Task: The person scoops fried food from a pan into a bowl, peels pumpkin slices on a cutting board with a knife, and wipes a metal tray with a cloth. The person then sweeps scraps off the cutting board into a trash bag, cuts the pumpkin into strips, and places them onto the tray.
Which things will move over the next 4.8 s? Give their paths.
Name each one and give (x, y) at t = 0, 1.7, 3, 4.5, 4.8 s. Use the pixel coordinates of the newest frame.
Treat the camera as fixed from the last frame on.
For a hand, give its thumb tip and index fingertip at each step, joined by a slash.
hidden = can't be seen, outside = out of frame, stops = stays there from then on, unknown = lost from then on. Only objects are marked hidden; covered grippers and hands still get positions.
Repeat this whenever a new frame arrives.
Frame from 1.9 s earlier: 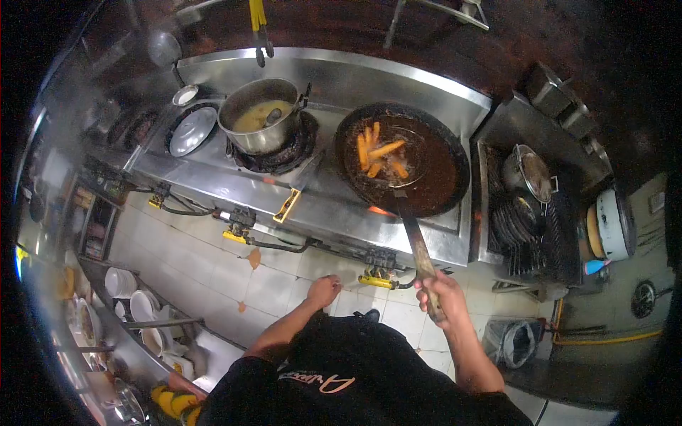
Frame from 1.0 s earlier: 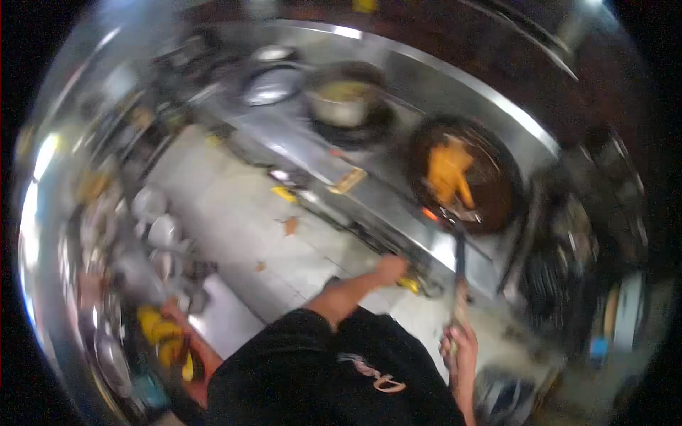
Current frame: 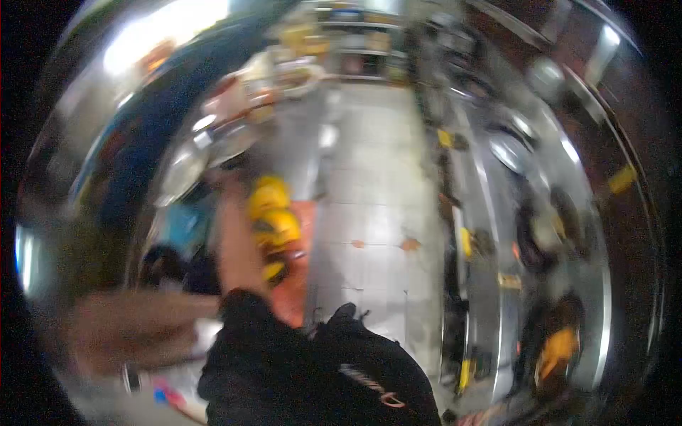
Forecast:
long-handled wire skimmer: (531, 386) (553, 420) hidden hidden hidden
bunch of fried spring rolls: (557, 351) (588, 395) (564, 401) (536, 355) (520, 337)
round steel bowl: (229, 143) (457, 213) (567, 401) (544, 356) (525, 339)
left hand: (243, 160)/(233, 159) (406, 273)/(408, 260) (554, 395)/(555, 390) (514, 361)/(514, 355) (493, 346)/(492, 342)
right hand: (476, 412)/(474, 405) outside outside outside outside

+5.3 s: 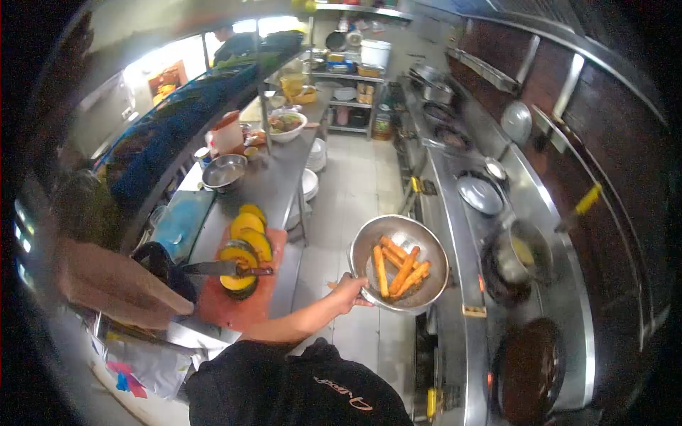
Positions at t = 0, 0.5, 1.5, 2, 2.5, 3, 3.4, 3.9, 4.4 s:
bunch of fried spring rolls: (400, 267) (368, 201) (283, 96) (256, 101) (260, 114) (252, 108) stops
round steel bowl: (399, 263) (364, 192) (284, 87) (265, 93) (267, 104) (258, 101) stops
left hand: (368, 284)/(367, 281) (342, 212)/(347, 214) (281, 103)/(282, 104) (259, 100)/(262, 100) (252, 108)/(254, 112) (318, 104)/(314, 110) (363, 178)/(365, 190) (386, 194)/(389, 199) (367, 220)/(367, 229)
right hand: (398, 409)/(393, 412) (396, 340)/(395, 344) (395, 209)/(396, 214) (388, 153)/(388, 155) (372, 148)/(373, 152) (350, 127)/(350, 130) (345, 140)/(343, 142) (337, 172)/(332, 177) (327, 192)/(322, 200)

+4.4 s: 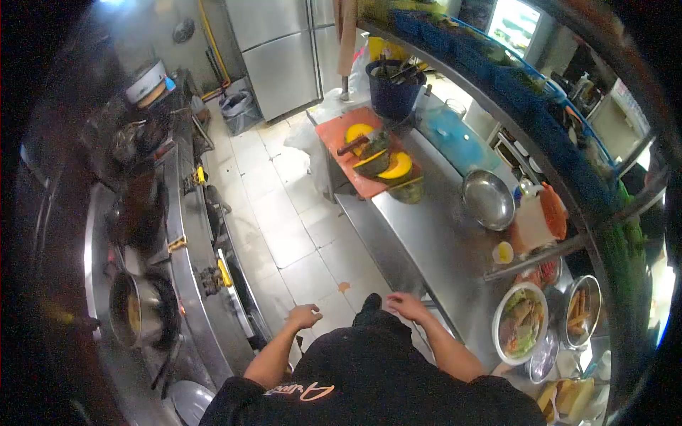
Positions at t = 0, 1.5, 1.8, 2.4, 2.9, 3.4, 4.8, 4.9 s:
red cutting board: (368, 152) (369, 156) (386, 178) (409, 204) stops
large kitchen knife: (368, 138) (368, 138) (368, 138) (368, 138) (421, 184) (419, 221) (389, 234) (390, 235)
pumpkin slice: (360, 138) (360, 138) (360, 138) (408, 184) (404, 186) (403, 170) stops
pumpkin slice: (398, 160) (398, 160) (423, 189) (453, 223) stops
pumpkin end slice: (407, 190) (409, 189) (436, 220) (464, 239) stops
left hand: (321, 315)/(317, 310) (346, 122)/(339, 122) (356, 144)/(352, 145) (408, 183)/(406, 175) (408, 184)/(405, 175) (389, 171)/(395, 154) (392, 166)/(401, 160) (392, 166)/(401, 159)
right hand: (386, 303)/(386, 298) (410, 187)/(428, 191) (436, 216)/(448, 219) (465, 241)/(469, 243) (406, 199)/(422, 186) (402, 235)/(407, 238) (386, 233)/(384, 239) (388, 234)/(385, 240)

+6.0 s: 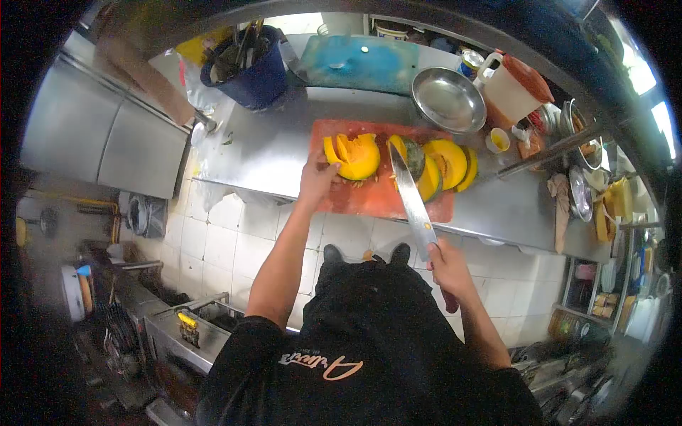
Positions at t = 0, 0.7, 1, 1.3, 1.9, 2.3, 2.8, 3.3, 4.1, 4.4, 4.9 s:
large kitchen knife: (420, 222) (417, 218) (420, 218) (414, 224) (404, 220) (400, 218) (389, 224) (388, 223) (384, 216) (388, 215) (403, 202)
pumpkin slice: (354, 159) (370, 166) (373, 166) (370, 164) (362, 165) (356, 166) (342, 168) stops
pumpkin core pulp piece: hidden hidden hidden hidden hidden hidden (347, 157) (347, 157) (347, 157) (340, 147) (341, 143)
left hand: (338, 162)/(329, 148) (353, 170)/(357, 150) (354, 169)/(359, 150) (350, 170)/(356, 151) (348, 173)/(346, 153) (341, 177)/(336, 158) (334, 180)/(326, 163) (334, 179)/(326, 163) (334, 178)/(326, 164) (335, 178)/(325, 163) (329, 173)/(319, 160)
right hand: (431, 246)/(431, 250) (428, 238)/(431, 236) (431, 238)/(436, 237) (422, 238)/(427, 239) (413, 234)/(416, 236) (409, 231)/(413, 232) (397, 236)/(399, 244) (395, 234)/(399, 242) (389, 228)/(391, 229) (394, 229)/(397, 232) (414, 229)/(414, 229)

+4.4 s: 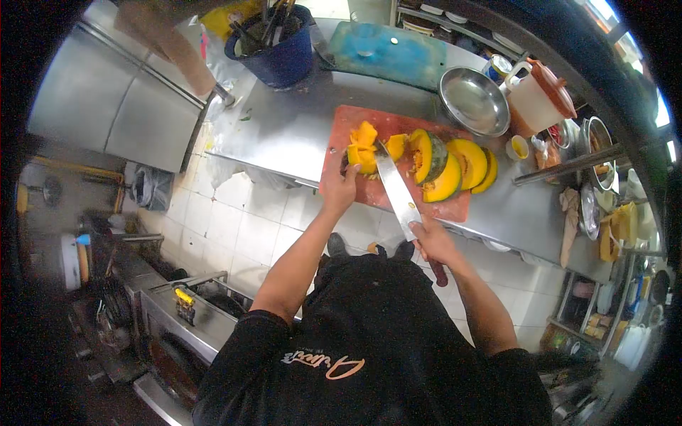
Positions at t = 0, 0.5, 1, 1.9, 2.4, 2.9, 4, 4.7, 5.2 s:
large kitchen knife: (405, 209) (422, 197) (402, 199) (384, 174) (382, 175) (393, 182) (359, 193) (395, 182) (388, 198)
pumpkin slice: (362, 158) (365, 156) (331, 159) (352, 175) (350, 175) (339, 169) (351, 192) (355, 184) (361, 188)
pumpkin core pulp piece: (364, 134) (366, 130) (369, 132) (376, 127) (376, 127) (393, 125) stops
left hand: (356, 165)/(347, 149) (351, 160)/(341, 145) (310, 158)/(305, 155) (352, 196)/(354, 176) (353, 197)/(353, 174) (338, 167)/(332, 163) (362, 208)/(350, 184) (371, 204)/(356, 173) (369, 203)/(362, 174)
right hand: (411, 223)/(413, 227) (432, 225)/(432, 225) (412, 219)/(416, 215) (395, 200)/(401, 193) (393, 202)/(398, 197) (402, 212)/(408, 199) (396, 228)/(394, 216) (397, 216)/(403, 211) (396, 220)/(403, 213)

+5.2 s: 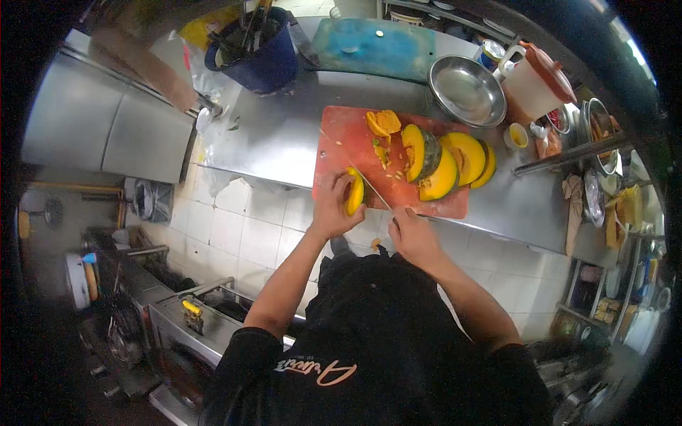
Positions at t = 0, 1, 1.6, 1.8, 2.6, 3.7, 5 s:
large kitchen knife: (382, 200) (374, 173) (384, 180) (384, 176) (369, 169) (369, 173) (376, 186)
pumpkin slice: (353, 192) (354, 181) stops
left hand: (363, 206)/(353, 178) (360, 194)/(352, 166) (357, 194)/(353, 157) stops
right hand: (392, 223)/(398, 215) (382, 199)/(388, 194) (387, 211)/(395, 206) (389, 210)/(398, 206) (377, 211)/(388, 203) (381, 215)/(389, 213) (385, 210)/(391, 204)

